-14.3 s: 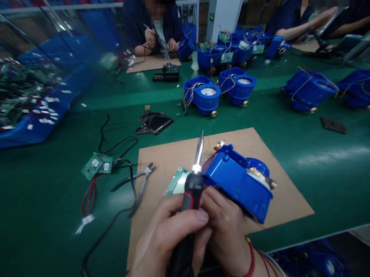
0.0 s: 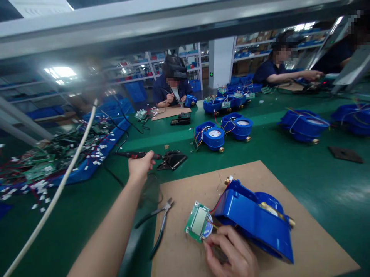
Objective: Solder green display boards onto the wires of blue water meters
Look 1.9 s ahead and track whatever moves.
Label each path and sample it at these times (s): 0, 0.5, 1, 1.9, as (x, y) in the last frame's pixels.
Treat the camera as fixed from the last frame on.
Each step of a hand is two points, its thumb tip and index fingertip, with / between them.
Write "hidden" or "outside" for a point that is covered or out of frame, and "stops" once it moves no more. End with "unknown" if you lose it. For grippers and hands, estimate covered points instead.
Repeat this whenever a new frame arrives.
black and red soldering iron: (142, 155) (153, 157) stops
green display board: (199, 222) (199, 222) (204, 219) (206, 222)
left hand: (153, 150)/(153, 156) (187, 190)/(185, 197) (200, 212)/(197, 210) (202, 215)/(199, 212)
right hand: (213, 243)/(210, 245) (213, 243)/(210, 244) (224, 264)/(218, 243) (215, 250)/(211, 253)

